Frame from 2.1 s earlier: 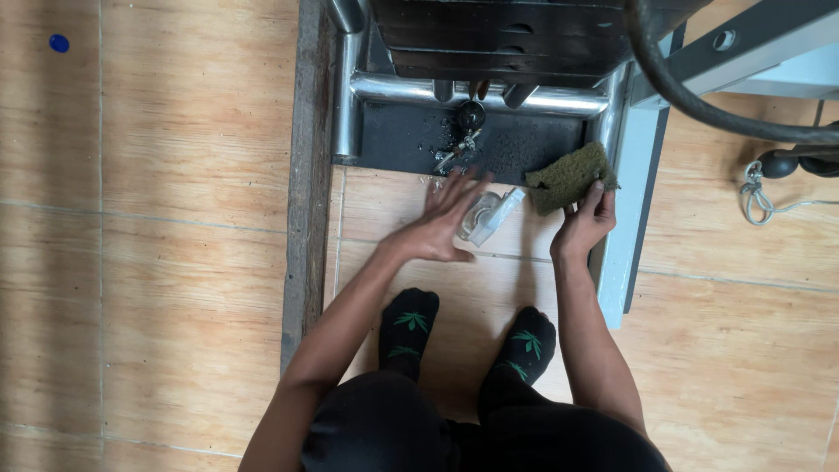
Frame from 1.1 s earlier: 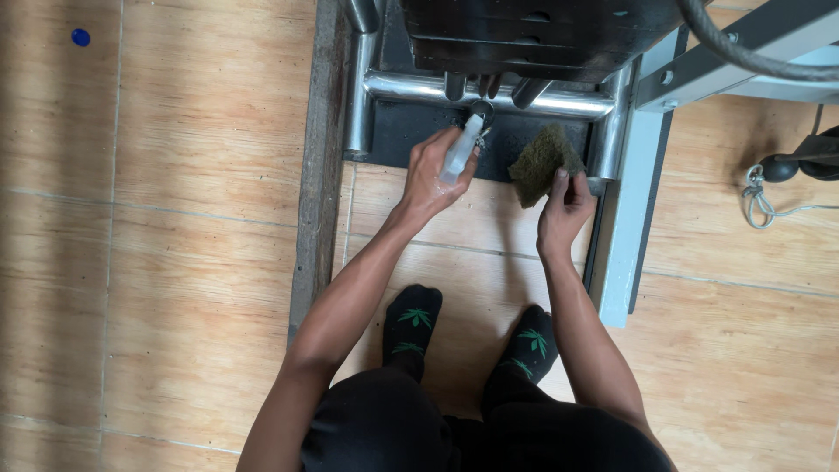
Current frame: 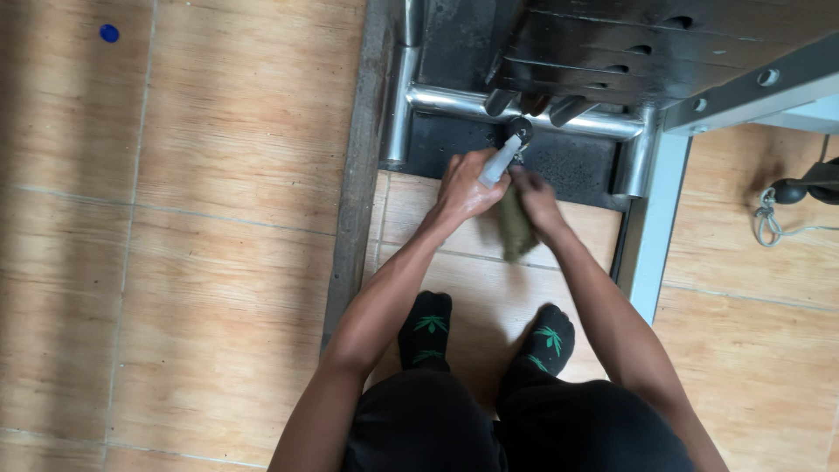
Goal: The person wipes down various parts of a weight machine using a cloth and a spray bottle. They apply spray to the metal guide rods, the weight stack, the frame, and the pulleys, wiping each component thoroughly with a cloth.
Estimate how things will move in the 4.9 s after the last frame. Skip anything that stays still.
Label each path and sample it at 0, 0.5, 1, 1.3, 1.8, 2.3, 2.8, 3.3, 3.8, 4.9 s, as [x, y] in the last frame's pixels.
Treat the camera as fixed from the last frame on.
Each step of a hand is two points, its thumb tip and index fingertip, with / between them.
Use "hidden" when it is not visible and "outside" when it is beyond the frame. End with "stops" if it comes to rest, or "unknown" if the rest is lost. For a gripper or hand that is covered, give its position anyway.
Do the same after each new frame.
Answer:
clear spray bottle: [496, 165] [502, 162] [506, 177] [510, 174] [501, 160] [501, 159] [501, 158] [503, 158] [496, 161] [494, 167]
olive green scouring cloth: [516, 223] [513, 229] [493, 294] [490, 312] [489, 318] [495, 335] [495, 313] [507, 250] [496, 275] [493, 278]
cable end with black ball stopper and loop: [519, 138] [533, 151] [508, 220] [495, 237] [494, 241] [491, 258] [492, 242] [524, 187] [506, 209] [502, 214]
left hand: [504, 172]/[501, 165] [515, 169]/[507, 160] [532, 172]/[532, 155] [539, 167]/[538, 145] [527, 155]/[534, 128] [525, 154]/[529, 129] [527, 154]/[528, 128] [527, 149]/[523, 131] [518, 157]/[523, 134] [522, 158]/[520, 141]
right hand: [519, 174]/[516, 178] [527, 183]/[516, 183] [502, 252]/[502, 250] [489, 272]/[490, 268] [489, 276]/[489, 274] [489, 298]/[487, 294] [490, 282]/[489, 280] [515, 208]/[515, 212] [501, 237]/[502, 236] [493, 237]/[498, 241]

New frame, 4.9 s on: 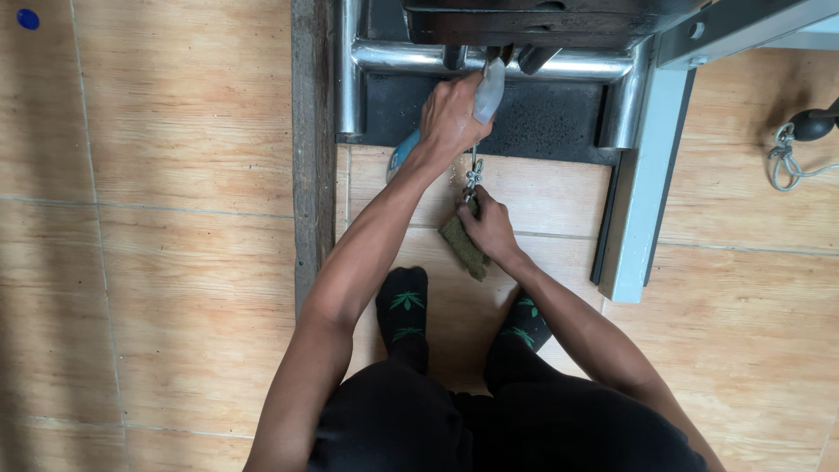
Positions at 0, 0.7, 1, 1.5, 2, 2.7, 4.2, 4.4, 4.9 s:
clear spray bottle: [455, 121] [460, 110] [459, 110] [461, 101] [459, 101] [460, 107] [461, 105] [462, 102] [413, 166]
olive green scouring cloth: [463, 246] [464, 208] [472, 192] [471, 174] [460, 243] [461, 295] [517, 139] [571, 95] [540, 50]
cable end with black ball stopper and loop: [473, 170] [479, 138] [478, 137] [474, 144] [471, 151] [455, 211] hidden [481, 90] [481, 90]
left hand: [486, 107]/[483, 85] [492, 97]/[490, 71] [491, 97]/[488, 78] [494, 83]/[492, 52] [492, 87]/[489, 65] [492, 90]/[488, 65] [486, 93]/[480, 81] [490, 85]/[482, 75] [432, 155]/[423, 156]
right hand: [460, 201]/[468, 204] [463, 163]/[472, 159] [469, 145]/[480, 138] [474, 128]/[476, 123] [464, 199]/[466, 200] [446, 259]/[451, 258] [539, 115]/[544, 113] [589, 85]/[598, 77] [488, 39]/[496, 29]

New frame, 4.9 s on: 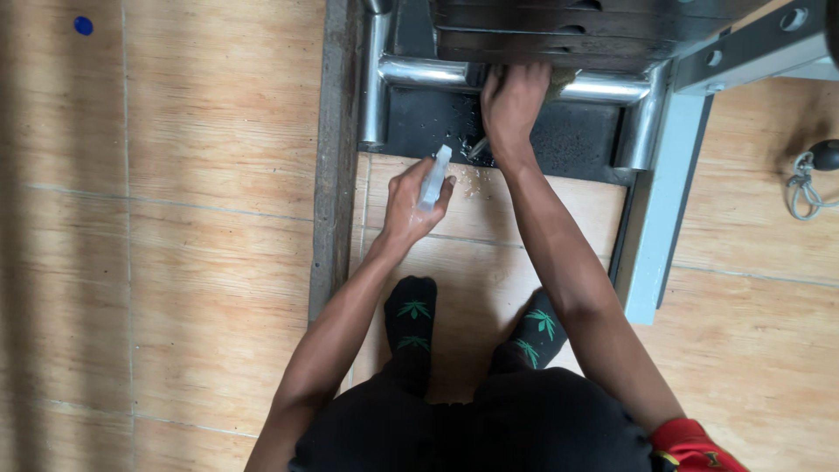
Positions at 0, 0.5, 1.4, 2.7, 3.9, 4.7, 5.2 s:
clear spray bottle: [430, 189] [424, 195] [434, 204] [588, 220] [596, 213] [442, 229] [382, 250]
olive green scouring cloth: [556, 81] [555, 69] [653, 72] [686, 296] [700, 94] [575, 124] [445, 122]
left hand: [448, 179]/[439, 180] [442, 193]/[433, 196] [464, 192]/[456, 190] [640, 233]/[664, 210] [617, 224]/[605, 213] [472, 213]/[462, 213] [410, 238]/[400, 237]
right hand: [505, 71]/[514, 62] [521, 101]/[519, 59] [629, 105]/[617, 58] [636, 316]/[675, 287] [675, 113]/[722, 69] [550, 140]/[558, 97] [459, 165]/[422, 141]

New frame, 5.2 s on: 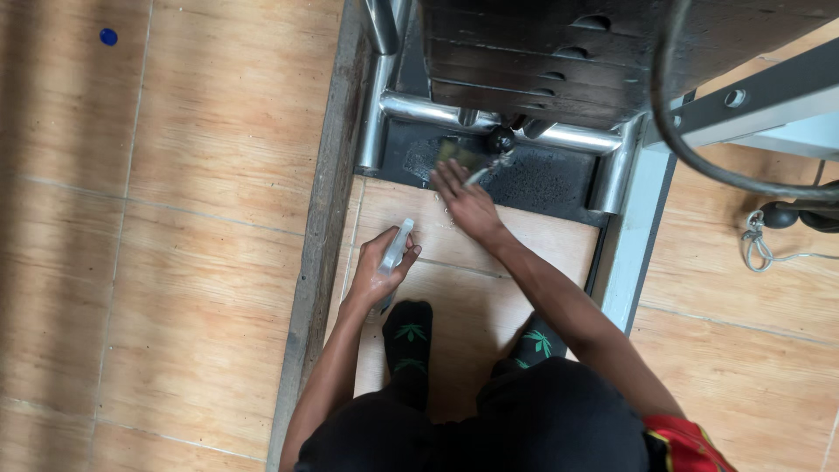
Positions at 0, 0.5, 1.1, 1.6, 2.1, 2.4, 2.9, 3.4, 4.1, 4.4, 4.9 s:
clear spray bottle: [392, 257] [390, 252] [377, 263] [397, 248] [405, 253] [416, 259] [353, 276] [365, 263] [537, 247] [514, 252] [501, 248]
olive green scouring cloth: [458, 159] [499, 189] [438, 148] [451, 190] [533, 218] [573, 228] [402, 200] [513, 220] [632, 172] [579, 174] [576, 191]
left hand: [419, 249]/[410, 247] [415, 241]/[407, 241] [401, 258]/[393, 256] [417, 245]/[411, 242] [426, 252]/[418, 249] [437, 262]/[428, 257] [374, 257]/[367, 256] [391, 254]/[384, 250] [594, 252]/[582, 242] [559, 243]/[548, 234] [539, 241]/[531, 234]
right hand: [465, 197]/[436, 171] [484, 211]/[481, 182] [460, 174]/[434, 149] [457, 230]/[438, 204] [543, 258]/[515, 226] [594, 269]/[569, 241] [440, 219]/[404, 194] [538, 230]/[516, 217] [651, 215]/[633, 178] [577, 209]/[567, 180] [565, 220]/[558, 214]

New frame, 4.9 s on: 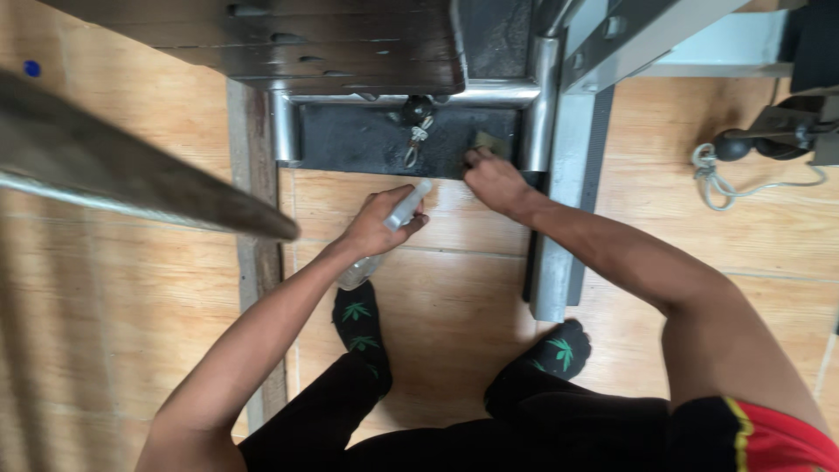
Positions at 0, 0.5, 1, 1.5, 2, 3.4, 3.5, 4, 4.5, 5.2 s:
clear spray bottle: [385, 233] [387, 213] [397, 212] [399, 217] [402, 208] [421, 210] [426, 206] [432, 209] [434, 206] [458, 211]
olive green scouring cloth: [486, 147] [500, 76] [523, 94] [512, 82] [470, 56] [570, 114] [568, 113] [574, 103] [549, 191] [547, 211]
left hand: [424, 218]/[416, 212] [426, 202]/[417, 197] [436, 206]/[425, 201] [441, 209]/[432, 203] [440, 199]/[432, 193] [472, 202]/[461, 195] [474, 205]/[464, 197] [476, 213]/[466, 203] [476, 212]/[466, 204] [490, 222]/[481, 213]
right hand: [481, 180]/[474, 175] [498, 130]/[480, 95] [491, 148]/[509, 97] [449, 152]/[492, 89] [425, 134]/[449, 67] [518, 160]/[565, 108] [518, 153]/[564, 106] [521, 147]/[556, 96] [531, 240]/[538, 200] [534, 263]/[534, 235]

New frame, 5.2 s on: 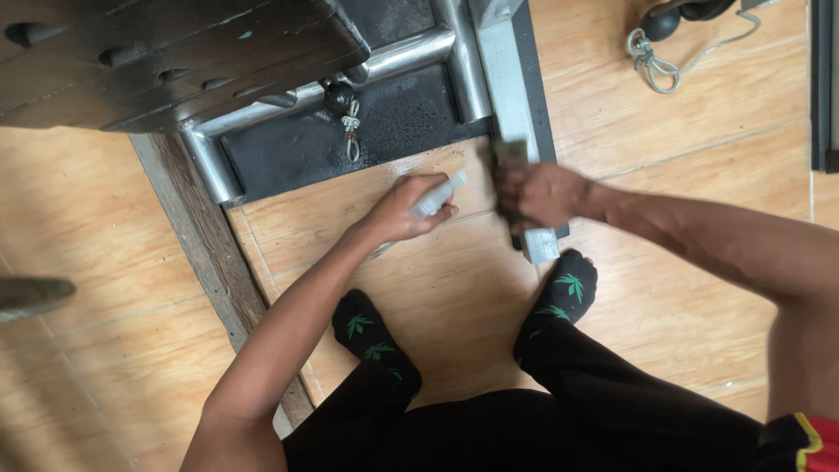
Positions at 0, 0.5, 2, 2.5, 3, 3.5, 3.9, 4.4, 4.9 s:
clear spray bottle: [419, 210] [413, 193] [401, 190] [410, 200] [443, 191] [452, 186] [463, 175] [421, 163] [407, 179]
olive green scouring cloth: [509, 177] [510, 94] [518, 171] [519, 188] [578, 205] [547, 237] [552, 203] [499, 101] [505, 172]
left hand: [454, 209]/[442, 203] [457, 225]/[470, 207] [442, 207]/[461, 188] [459, 203]/[461, 189] [503, 197]/[498, 197] [519, 190]/[510, 187] [528, 175]/[519, 163] [463, 148]/[449, 128] [447, 167]/[428, 137]
right hand: [514, 232]/[505, 204] [511, 150]/[498, 137] [507, 223]/[492, 186] [531, 212]/[533, 156] [581, 200]/[574, 187] [537, 211]/[547, 233] [553, 198]/[564, 195] [472, 135]/[500, 82] [483, 178]/[513, 165]

